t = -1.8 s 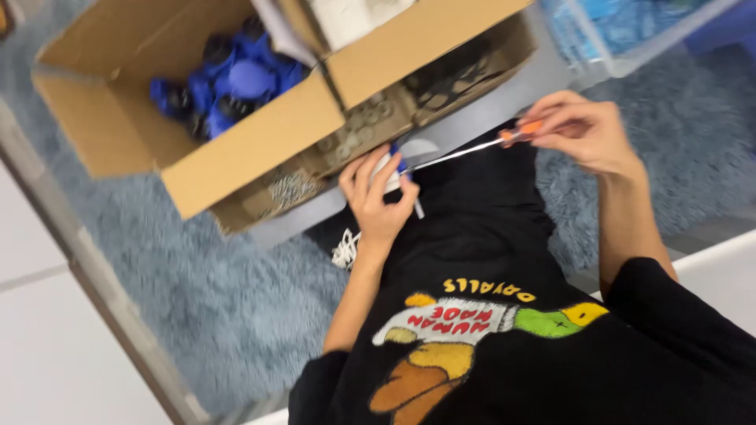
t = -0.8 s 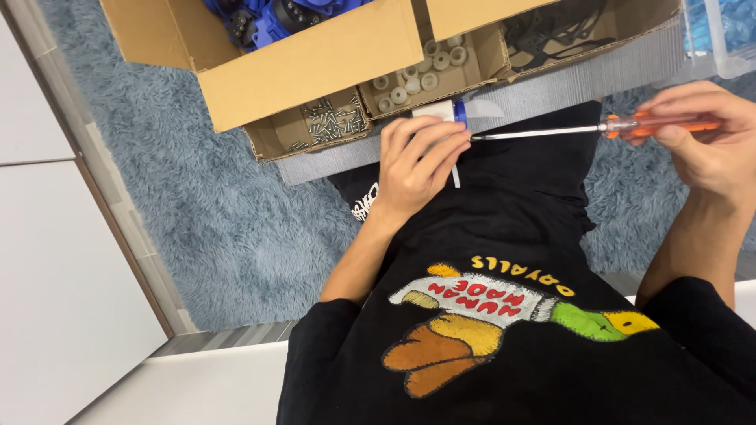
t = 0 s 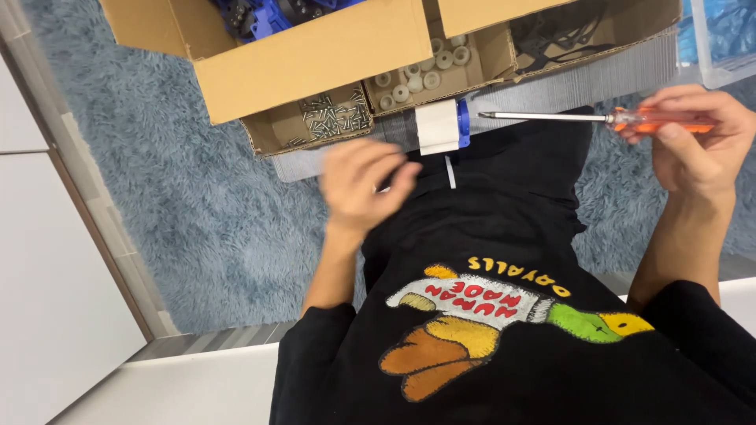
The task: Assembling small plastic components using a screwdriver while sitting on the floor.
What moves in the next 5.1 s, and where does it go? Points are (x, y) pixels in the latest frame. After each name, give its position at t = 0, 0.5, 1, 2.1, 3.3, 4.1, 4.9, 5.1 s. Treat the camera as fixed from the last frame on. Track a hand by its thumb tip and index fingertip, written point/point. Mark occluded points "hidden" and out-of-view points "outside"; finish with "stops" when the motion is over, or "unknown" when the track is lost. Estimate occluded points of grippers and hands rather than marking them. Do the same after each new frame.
orange-handled screwdriver: (600, 118) (591, 118) (585, 122) (574, 129) (567, 133) (562, 137) (566, 134) (568, 131)
left hand: (417, 162)/(401, 159) (456, 153)/(438, 111) (433, 146)/(443, 132) (454, 142)/(462, 130) stops
right hand: (662, 129)/(665, 107) (660, 120)/(665, 106) (654, 120)/(655, 107) (637, 124)/(634, 110) (620, 113)/(610, 123) (615, 110)/(601, 114) (619, 123)/(615, 111) (614, 135)/(627, 114)

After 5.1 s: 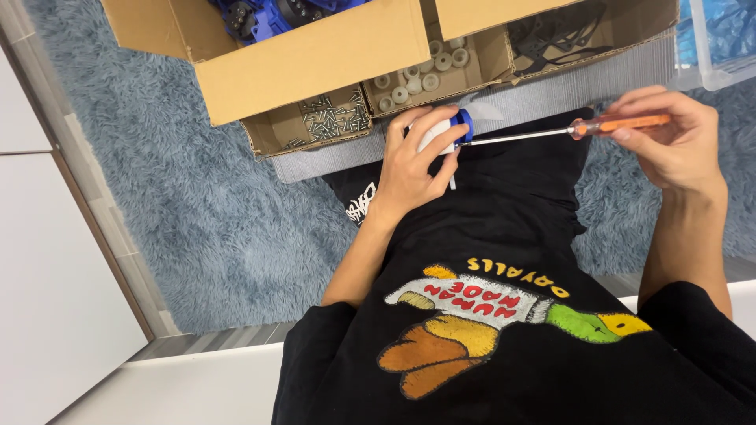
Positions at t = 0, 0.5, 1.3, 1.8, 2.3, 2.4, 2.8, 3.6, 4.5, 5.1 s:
orange-handled screwdriver: (567, 131) (567, 130) (561, 135) (562, 129) (562, 123) (561, 119) (564, 118) (565, 115) (576, 114) (602, 111)
small metal screw: (458, 145) (459, 144) (457, 147) (459, 142) (457, 132) (458, 131) (459, 129) (459, 129) (460, 128) hidden
left hand: (451, 143)/(464, 130) (450, 142)/(464, 129) (453, 146)/(462, 132) (450, 147)/(461, 130) (449, 142)/(461, 127) (450, 141)/(459, 126) (451, 139)/(459, 124) (452, 138)/(460, 122) (456, 129)/(458, 122) (455, 126)/(456, 130)
right hand: (613, 135)/(626, 114) (613, 132)/(623, 110) (615, 111)/(600, 111) (605, 130)/(615, 113) (608, 126)/(613, 107) (607, 123)/(612, 102) (610, 117)/(613, 98) (618, 99)/(608, 95) (622, 122)/(626, 102) (649, 121)/(654, 101)

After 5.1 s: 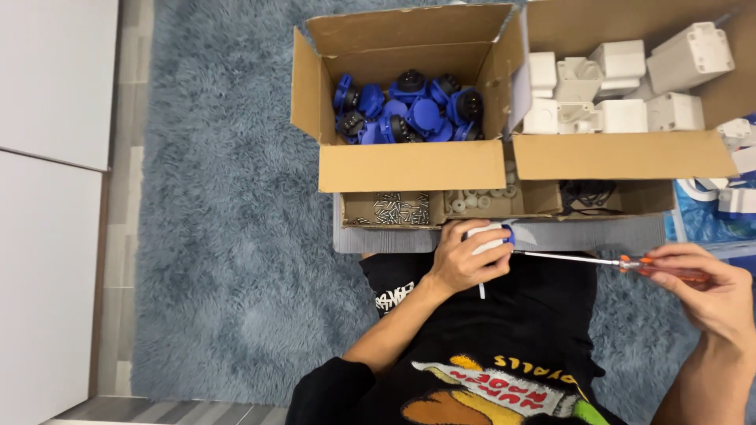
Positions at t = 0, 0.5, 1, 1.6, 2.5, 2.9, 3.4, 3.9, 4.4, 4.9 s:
orange-handled screwdriver: (614, 262) (620, 278) (621, 269) (604, 261) (640, 297) (620, 292) (614, 287) (605, 282) (618, 272) (631, 259)
small metal screw: hidden hidden hidden hidden (537, 270) (529, 275) (525, 274) (509, 270) (431, 209) hidden
left hand: (507, 246)/(510, 249) (507, 251)/(506, 249) (513, 251)/(511, 247) (504, 242)/(505, 241) (531, 270)/(533, 267) (524, 277)/(523, 275) (521, 277)/(518, 275) (496, 270)/(502, 271) (427, 209)/(429, 209) (507, 260)/(492, 246)
right hand: (652, 278)/(656, 264) (657, 296)/(661, 282) (658, 285)/(669, 274) (650, 272)/(656, 264) (705, 313)/(707, 291) (678, 300)/(676, 282) (673, 297)/(670, 276) (662, 293)/(663, 275) (681, 288)/(684, 270) (698, 276)/(696, 258)

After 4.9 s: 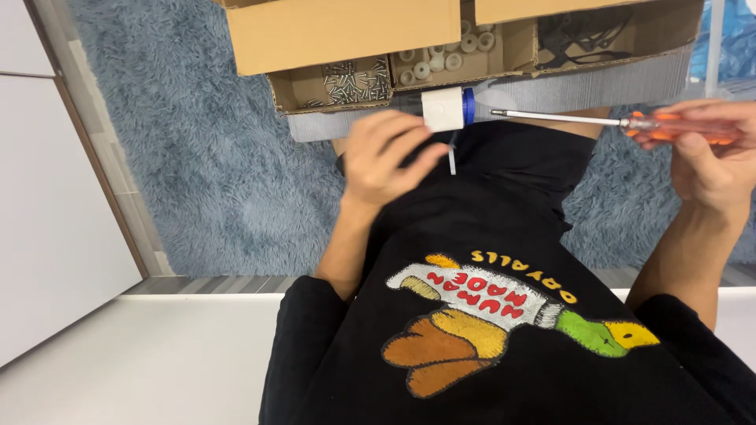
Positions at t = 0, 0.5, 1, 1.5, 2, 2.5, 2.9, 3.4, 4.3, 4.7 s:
orange-handled screwdriver: (615, 123) (586, 126) (594, 125) (589, 129) (580, 132) (578, 128) stops
white plastic housing: (443, 109) (447, 119) (449, 119) (456, 118) stops
left hand: (447, 144)/(428, 131) (435, 130)/(445, 97) (463, 134)/(459, 127) (475, 133)/(459, 131) (472, 130)/(475, 117) stops
right hand: (686, 136)/(692, 115) (643, 136)/(649, 120) (653, 132)/(656, 118) (643, 134)/(647, 121) (633, 134)/(636, 122) (631, 122)/(632, 115) (623, 123)/(619, 118) (622, 127)/(621, 114) (620, 118)/(612, 112) (614, 144)/(629, 109)

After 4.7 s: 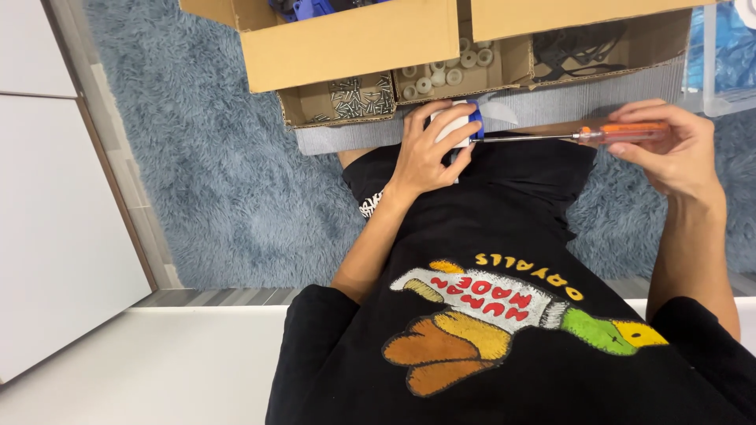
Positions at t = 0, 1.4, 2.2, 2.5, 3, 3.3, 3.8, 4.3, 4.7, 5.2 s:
orange-handled screwdriver: (572, 137) (572, 144) (575, 141) (572, 143) (571, 142) (572, 141) (573, 142) (578, 137) (582, 138) (596, 138)
right hand: (612, 154)/(624, 120) (611, 127)/(604, 131) (609, 149)/(624, 132) (621, 127)/(612, 133) (613, 140)/(610, 126) (608, 148)/(618, 133) (615, 131)/(613, 127) (615, 152)/(631, 136) (625, 140)/(628, 130) (638, 148)/(650, 146)

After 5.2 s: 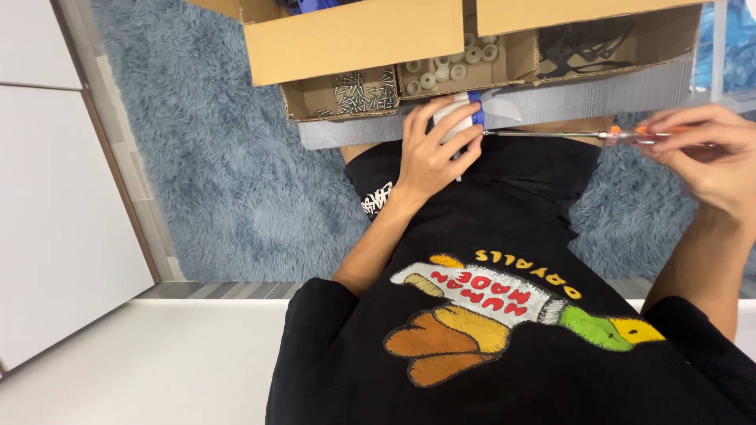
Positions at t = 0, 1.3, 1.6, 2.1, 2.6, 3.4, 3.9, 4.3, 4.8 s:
orange-handled screwdriver: (600, 136) (607, 98) stops
white plastic housing: (454, 116) (461, 122) (457, 123) (459, 133) (473, 132) (472, 117) stops
blue and black socket cap: (477, 111) (480, 115) (474, 115) (463, 131) (464, 137) (464, 151) (474, 161) (414, 137) (402, 132)
thin black gasket: hidden hidden hidden hidden hidden (462, 150) (478, 145) (615, 83) (568, 109)
left hand: (478, 129)/(477, 131) (462, 143)/(491, 119) (469, 141)/(482, 127) (470, 152)/(464, 123) (476, 156)/(465, 108) (479, 178)/(458, 120) (485, 184)/(473, 133) (431, 161)/(399, 109) (391, 152)/(396, 106)
right hand: (643, 147)/(655, 145) (642, 103)/(659, 91) (640, 104)/(656, 89) (643, 116)/(656, 116) (473, 153)/(485, 122) (498, 142)/(500, 123) (495, 140)/(488, 141) (628, 80)/(625, 80) (587, 113)/(588, 108)

